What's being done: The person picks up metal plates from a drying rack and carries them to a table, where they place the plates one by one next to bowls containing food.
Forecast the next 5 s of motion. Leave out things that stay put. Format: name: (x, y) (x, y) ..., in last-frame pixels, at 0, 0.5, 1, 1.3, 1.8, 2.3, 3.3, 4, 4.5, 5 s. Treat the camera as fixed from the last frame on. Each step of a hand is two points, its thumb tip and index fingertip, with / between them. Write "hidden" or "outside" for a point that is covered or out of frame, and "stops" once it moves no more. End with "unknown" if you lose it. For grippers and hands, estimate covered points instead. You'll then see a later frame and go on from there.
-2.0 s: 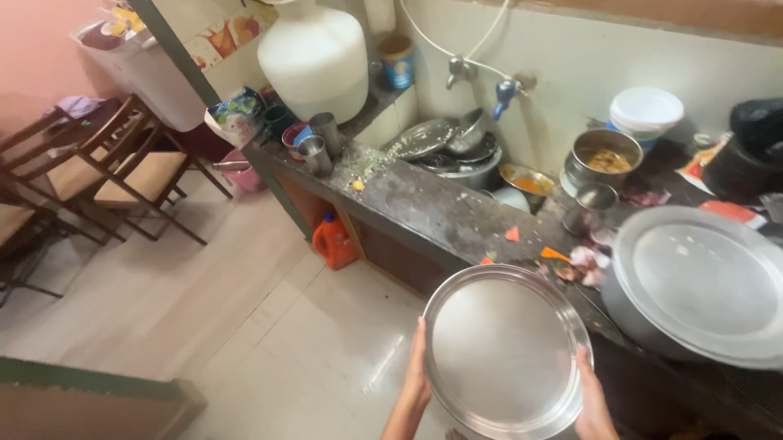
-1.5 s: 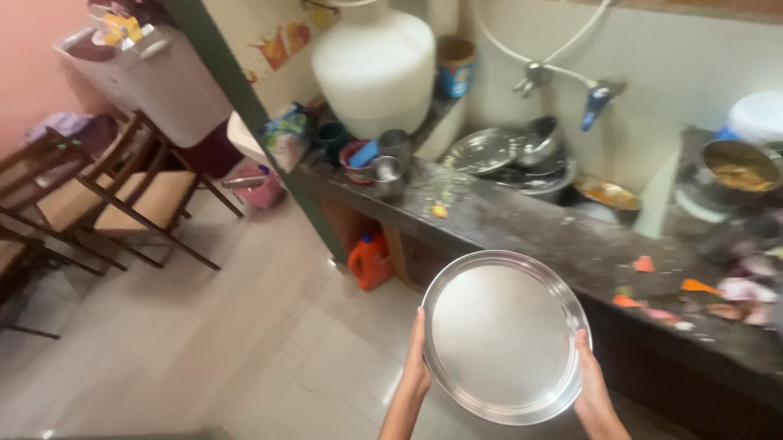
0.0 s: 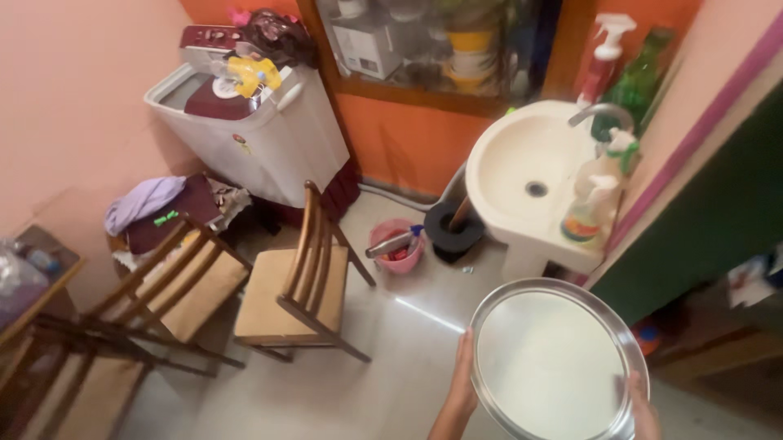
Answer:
round steel plate: (558, 364) (466, 380) (406, 422) outside outside outside outside outside outside outside
left hand: (463, 337)/(471, 329) (383, 332)/(400, 328) (328, 361)/(354, 353) (280, 388)/(310, 382) outside outside outside outside outside outside
right hand: (636, 362)/(614, 361) (542, 406)/(532, 402) outside outside outside outside outside outside outside outside

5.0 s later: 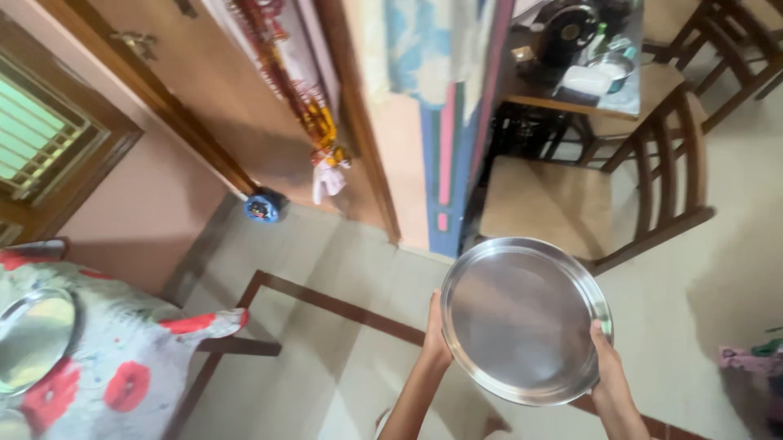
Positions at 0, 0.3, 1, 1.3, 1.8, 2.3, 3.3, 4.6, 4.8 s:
round steel plate: (526, 321) (435, 362) outside outside outside outside outside outside outside
left hand: (435, 293)/(464, 289) (372, 325)/(404, 318) (273, 405)/(310, 395) outside outside outside outside outside outside
right hand: (599, 322)/(584, 331) (535, 355)/(527, 356) (451, 438)/(441, 425) outside outside outside outside outside outside

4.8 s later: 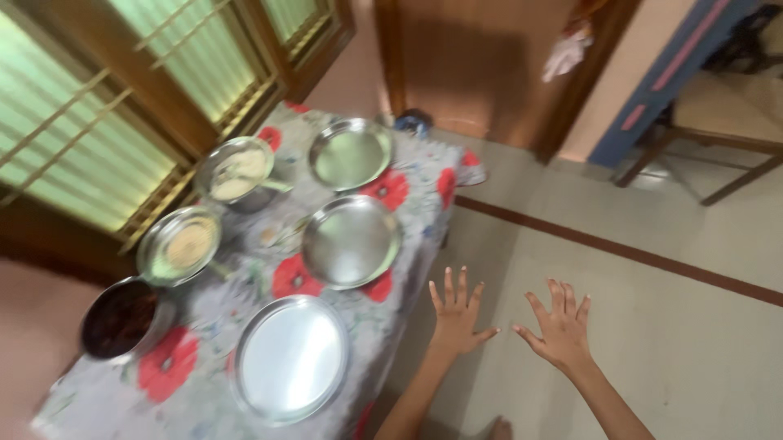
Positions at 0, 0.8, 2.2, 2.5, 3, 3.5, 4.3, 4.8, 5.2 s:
left hand: (501, 335)/(479, 283) (655, 272)/(656, 221) outside outside outside outside outside outside outside
right hand: (515, 327)/(529, 294) (696, 282)/(738, 253) outside outside outside outside outside outside outside

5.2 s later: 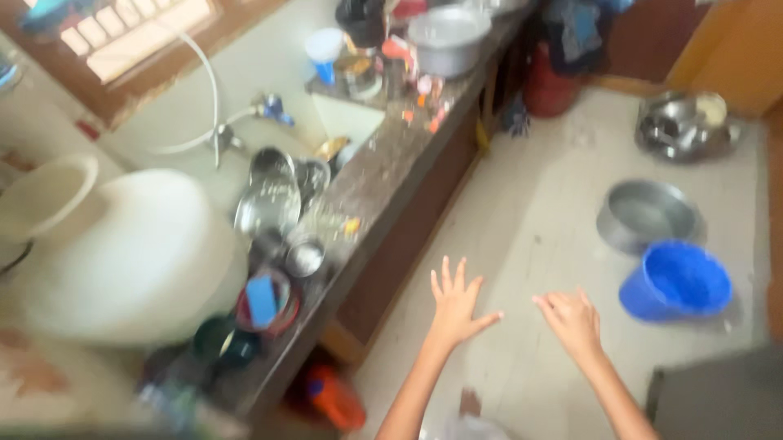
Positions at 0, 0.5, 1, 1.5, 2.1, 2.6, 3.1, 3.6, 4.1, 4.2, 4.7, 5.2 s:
round steel plate: hidden outside outside outside outside outside outside (458, 10) outside (454, 4) outside (453, 13)
left hand: (503, 322)/(483, 284) (524, 216)/(508, 188) (515, 173)/(496, 154) (508, 144)/(485, 130) (516, 129)/(487, 123) (503, 130)/(470, 132) (473, 134)/(444, 148) (468, 131)/(440, 149) (472, 131)/(451, 138) (470, 131)/(453, 137) (467, 125)/(455, 132) (452, 147)/(448, 147)
right hand: (538, 307)/(545, 309) (547, 207)/(554, 200) (527, 174)/(528, 166) (497, 135)/(494, 123) (507, 129)/(506, 123) (508, 131)/(514, 117) (482, 125)/(470, 118) (476, 122)/(476, 107) (471, 72)/(473, 64) (473, 60)/(476, 53) (484, 46)/(490, 34) (481, 53)/(487, 41)

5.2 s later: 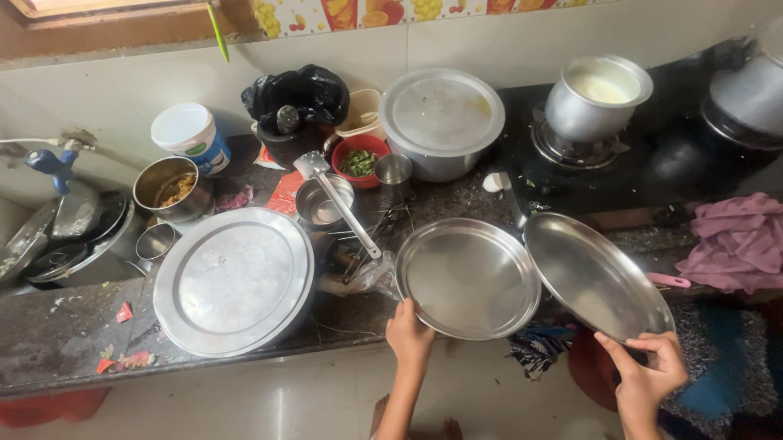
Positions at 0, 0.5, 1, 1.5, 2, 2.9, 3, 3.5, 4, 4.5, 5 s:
round steel plate: (598, 280) (586, 271) (563, 291) (585, 322) (476, 309) (519, 344) stops
round steel plate: (467, 279) (447, 273) (440, 270) (391, 271) (359, 280) (433, 419) (431, 428) (433, 437) (402, 433) (356, 401) outside
left hand: (427, 315)/(418, 311) (425, 319)/(412, 313) (421, 311)/(407, 305) (369, 337)/(351, 333) (323, 343)/(305, 341) outside/(336, 425) outside/(335, 427) (333, 378)/(369, 349) (352, 365)/(360, 363) (292, 354)/(301, 341) (262, 369)/(299, 380)
right hand: (602, 339)/(627, 349) (583, 334)/(612, 339) (557, 357)/(587, 358) (572, 384)/(568, 386) (458, 363)/(475, 367) outside/(519, 428) outside/(503, 432) outside outside outside/(406, 438) outside

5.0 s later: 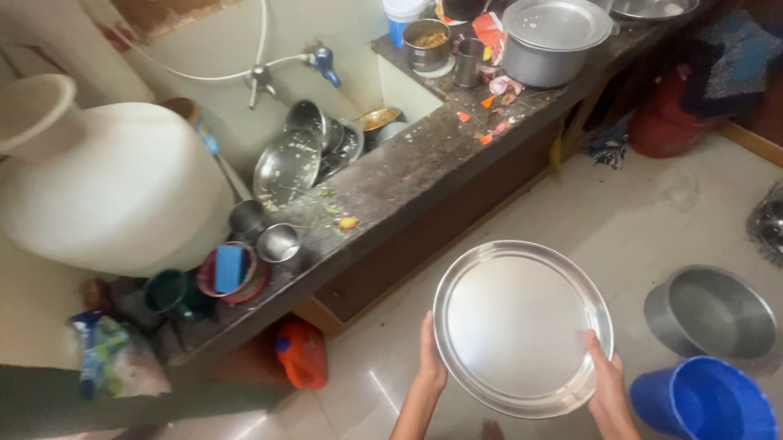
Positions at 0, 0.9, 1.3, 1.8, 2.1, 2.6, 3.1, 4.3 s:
round steel plate: (522, 329) (345, 430) outside outside outside outside outside outside
left hand: (429, 312)/(455, 307) outside/(286, 431) outside outside outside outside outside outside
right hand: (594, 335)/(585, 335) (409, 423)/(408, 413) (366, 438)/(368, 432) outside outside outside outside outside

